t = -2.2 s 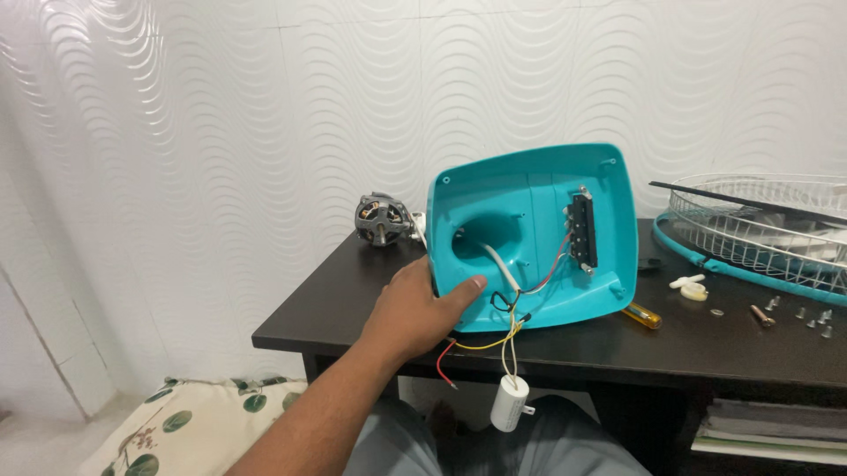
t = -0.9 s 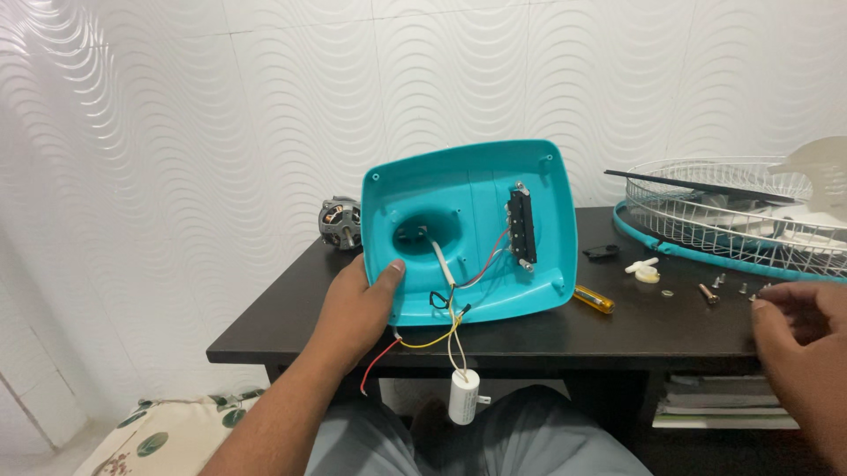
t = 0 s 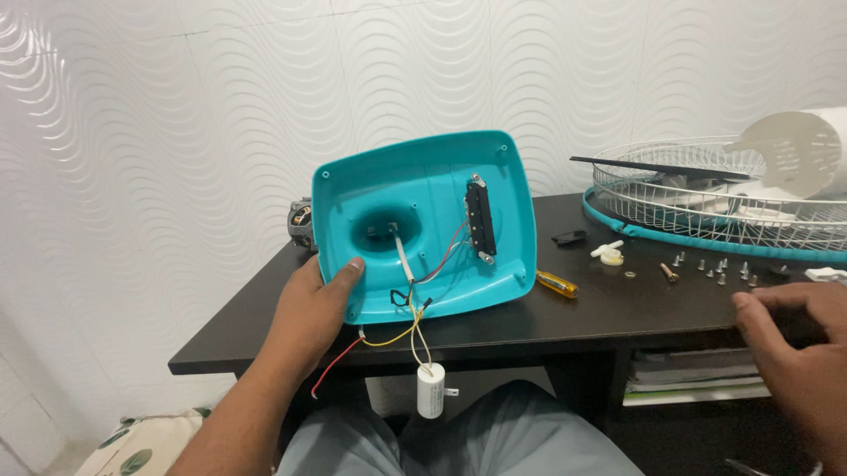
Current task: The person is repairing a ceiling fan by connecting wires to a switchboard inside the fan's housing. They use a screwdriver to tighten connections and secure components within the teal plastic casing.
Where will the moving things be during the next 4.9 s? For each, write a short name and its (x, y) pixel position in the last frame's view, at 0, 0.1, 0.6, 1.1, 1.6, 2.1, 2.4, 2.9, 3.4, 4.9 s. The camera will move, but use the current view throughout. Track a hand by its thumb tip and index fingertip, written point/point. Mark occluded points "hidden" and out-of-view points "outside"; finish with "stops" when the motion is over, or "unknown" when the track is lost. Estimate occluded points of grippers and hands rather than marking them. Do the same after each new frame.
teal plastic fan base housing: (425, 227) (426, 230) (421, 229) (420, 228) (421, 230) (420, 230) (419, 231) (418, 226) (426, 228) (445, 226)
white cylindrical capacitor: (430, 391) (431, 393) (429, 391) (429, 391) (430, 392) (427, 394) (428, 394) (427, 389) (412, 409) (419, 222)
red and yellow wire: (361, 337) (362, 340) (358, 339) (359, 338) (360, 340) (357, 342) (357, 342) (356, 336) (358, 338) (407, 322)
left hand: (356, 261)/(362, 263) (356, 263)/(361, 266) (349, 263)/(356, 260) (348, 263)/(357, 261) (348, 262)/(358, 264) (347, 265)/(356, 266) (347, 264)/(356, 264) (348, 260)/(356, 261) (350, 261)/(356, 261) (404, 212)/(400, 141)
right hand: (742, 307)/(755, 311) (752, 299)/(770, 302) (728, 294)/(746, 277) (741, 295)/(751, 291) (740, 297)/(754, 293) (736, 297)/(751, 297) (738, 299)/(751, 299) (607, 349)/(619, 351) (404, 391)/(402, 409) (422, 214)/(431, 217)

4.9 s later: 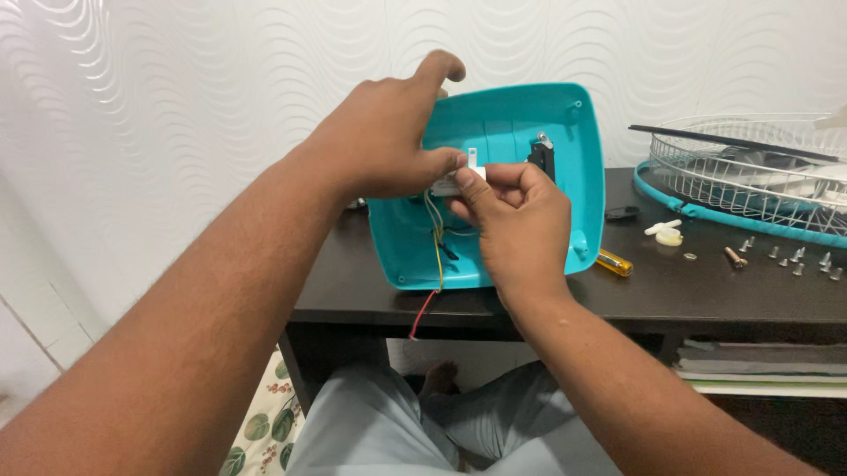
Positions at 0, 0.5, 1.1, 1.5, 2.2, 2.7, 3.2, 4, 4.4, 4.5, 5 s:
teal plastic fan base housing: (487, 188) (482, 189) (496, 179) (507, 169) (477, 186) (485, 205) (486, 208) (467, 228) (487, 213) (483, 212) (472, 216)
white cylindrical capacitor: (459, 181) (475, 188) (534, 128) (556, 113) (534, 155) (525, 139) (515, 156) (478, 179) (522, 167) stops
red and yellow wire: (438, 288) (434, 289) (463, 224) (470, 226) (401, 218) (374, 185) (375, 134) (412, 83) (470, 71) (463, 69) (445, 73)
left hand: (444, 169)/(444, 90) (454, 213)/(453, 172) (459, 206)/(440, 139) (454, 229)/(399, 197) (384, 125)/(377, 123) (387, 90)/(382, 127) (389, 173)/(382, 108) (443, 116)/(427, 73) (486, 205)/(500, 146) (508, 210)/(519, 143) (511, 180)/(507, 135)
right hand: (464, 172)/(472, 177) (479, 179)/(493, 172) (540, 137)/(556, 104) (551, 127)/(561, 97) (522, 164)/(543, 151) (503, 166)/(494, 119) (502, 188)/(494, 121) (494, 189)/(504, 179) (545, 163)/(549, 157) (546, 161)/(549, 155) (551, 169)/(549, 149)

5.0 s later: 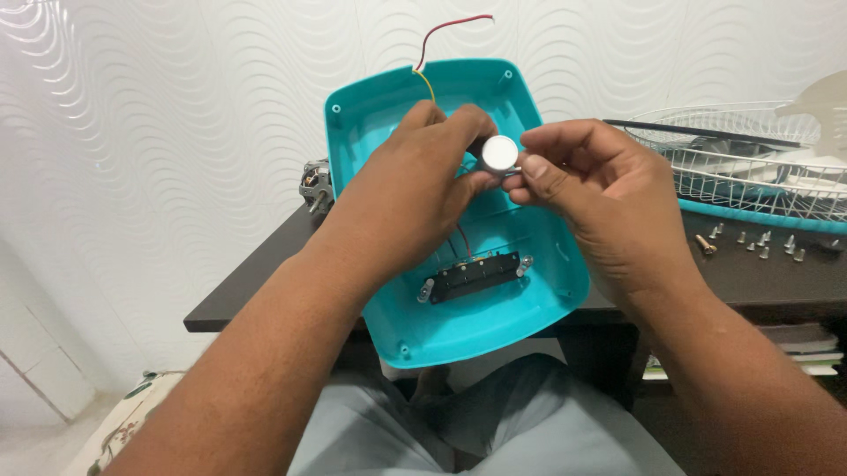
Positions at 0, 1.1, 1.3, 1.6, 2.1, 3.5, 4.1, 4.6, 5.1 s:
teal plastic fan base housing: (453, 212) (457, 219) (455, 217) (460, 214) (475, 195) (460, 204) (464, 198) (460, 201) (470, 205)
white cylindrical capacitor: (499, 155) (477, 178) (478, 177) (484, 183) (494, 168) (481, 143) (483, 160) stops
red and yellow wire: (418, 70) (425, 76) (424, 75) (433, 73) (459, 60) (431, 65) (443, 63) (435, 67) (442, 68)
left hand: (490, 174)/(483, 130) (477, 181)/(464, 165) (476, 186)/(470, 164) (477, 206)/(487, 161) (467, 171)/(499, 135) (466, 176)/(508, 160) (488, 171)/(502, 167) (493, 179)/(503, 174) (491, 182)/(504, 176)
right hand: (528, 162)/(527, 143) (497, 205)/(499, 179) (497, 203)/(501, 185) (501, 204)/(505, 186) (508, 211)/(512, 188) (506, 220)/(508, 205) (509, 219)/(511, 204) (532, 207)/(535, 193) (794, 240)/(807, 230)

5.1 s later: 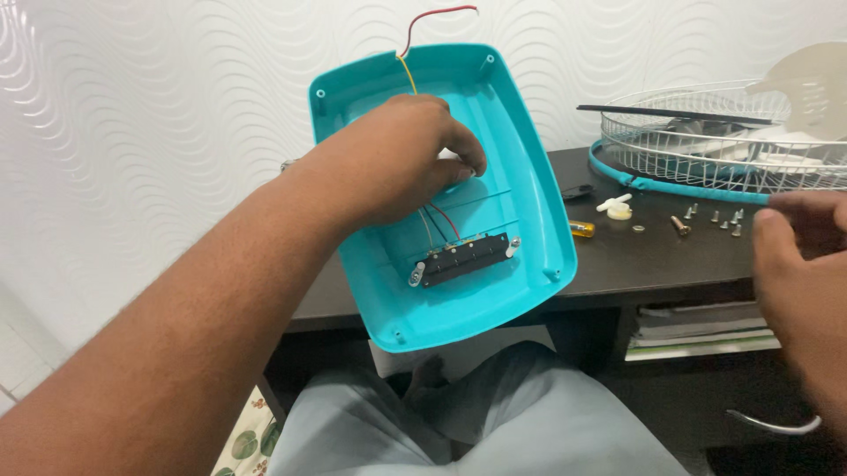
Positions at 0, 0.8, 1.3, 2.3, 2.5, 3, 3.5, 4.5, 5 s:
teal plastic fan base housing: (441, 197) (432, 201) (436, 194) (431, 192) (429, 190) (427, 191) (428, 189) (447, 185) (452, 183)
white cylindrical capacitor: (447, 153) (440, 152) (443, 151) (433, 146) (433, 143) (437, 140) (440, 137) (452, 143) (458, 145)
small metal screw: hidden hidden hidden hidden (463, 163) (459, 162) (457, 158) (483, 160) (490, 159)
red and yellow wire: (401, 57) (398, 61) (399, 53) (394, 53) (391, 53) (387, 52) (387, 48) (411, 49) (420, 49)
left hand: (460, 173)/(474, 165) (453, 172)/(473, 159) (455, 171)/(473, 160) (449, 161)/(470, 148) (448, 159)/(468, 143) (445, 154)/(467, 95) (445, 147)/(454, 106) (368, 172)/(344, 107) (369, 172)/(360, 106)
right hand: (763, 215)/(776, 204) (729, 228)/(741, 216) (721, 228)/(738, 227) (486, 176)/(487, 166) (470, 174)/(475, 161) (465, 171)/(468, 166) (463, 169)/(468, 166) (493, 154)/(488, 160) (499, 150)/(491, 155)

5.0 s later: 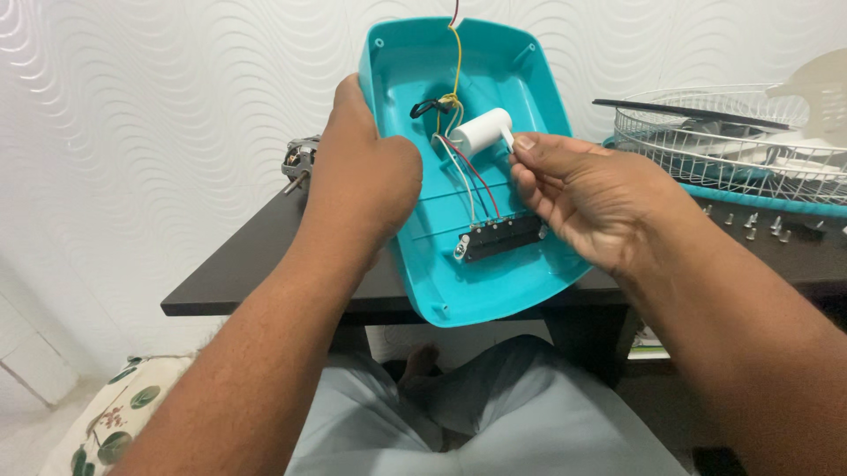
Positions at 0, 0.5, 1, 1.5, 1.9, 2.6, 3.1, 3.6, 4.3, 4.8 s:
teal plastic fan base housing: (474, 171) (475, 167) (477, 173) (478, 167) (477, 169) (472, 165) (469, 171) (470, 169) (462, 169) (457, 173)
white cylindrical capacitor: (480, 132) (480, 130) (482, 136) (485, 130) (485, 130) (481, 125) (478, 130) (477, 128) (476, 126) (455, 130)
small metal screw: (512, 148) (512, 146) (512, 150) (514, 145) (513, 146) hidden hidden hidden hidden (486, 144)
red and yellow wire: (453, 28) (456, 23) (458, 31) (460, 23) (461, 27) (456, 22) (450, 29) (449, 25) (444, 27) (409, 32)
left hand: (391, 153)/(384, 85) (394, 148)/(378, 82) (397, 147)/(374, 86) (402, 137)/(366, 79) (405, 136)/(364, 78) (408, 140)/(357, 82) (397, 143)/(356, 88) (393, 147)/(353, 81) (391, 151)/(348, 86) (362, 166)/(332, 95)
right hand: (523, 139)/(513, 144) (520, 136)/(515, 148) (519, 143)/(519, 156) (525, 135)/(520, 152) (527, 140)/(517, 147) (509, 138)/(526, 142) (505, 146)/(520, 139) (505, 147)/(524, 145) (503, 134)/(521, 144) (641, 178)/(630, 181)

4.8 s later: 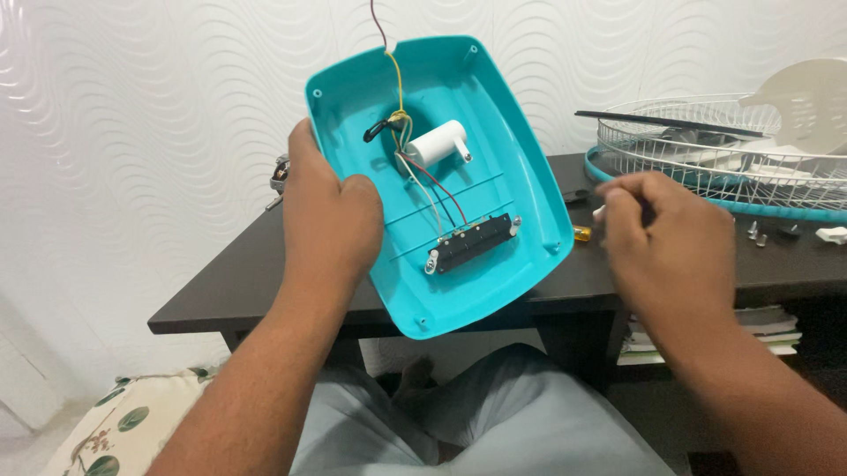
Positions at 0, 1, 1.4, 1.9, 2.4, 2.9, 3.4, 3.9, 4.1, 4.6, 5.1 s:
teal plastic fan base housing: (439, 185) (420, 192) (449, 188) (471, 188) (456, 197) (459, 201) (457, 203) (454, 210) stops
white cylindrical capacitor: (437, 144) (408, 158) (450, 151) (472, 152) (439, 164) (443, 166) stops
yellow-handled screwdriver: (580, 234) (625, 162) (647, 128) (603, 143) (568, 133) (563, 135) (555, 135) (528, 140) (533, 140) (540, 145) (512, 154)
small metal screw: (467, 157) (442, 161) (481, 163) (502, 166) (474, 166) (483, 168) (486, 166) (483, 169) stops
red and yellow wire: (389, 52) (337, 77) (416, 50) (453, 53) (485, 35) (497, 45) (502, 45) (506, 48) stops
left hand: (346, 181)/(316, 112) (330, 218)/(283, 153) (356, 181)/(311, 72) (414, 107)/(399, 33) (470, 169)/(470, 26) (469, 168)/(476, 40) (465, 163)/(481, 41) (469, 174)/(489, 51) stops
right hand: (616, 187)/(606, 191) (552, 227)/(558, 224) (667, 111)/(681, 125) (604, 134)/(613, 119) (571, 150)/(571, 115) (566, 160)/(566, 122) (558, 160)/(552, 129) (520, 168)/(533, 138) (526, 158)/(540, 144) (523, 162)/(568, 162) (522, 145)/(564, 153)

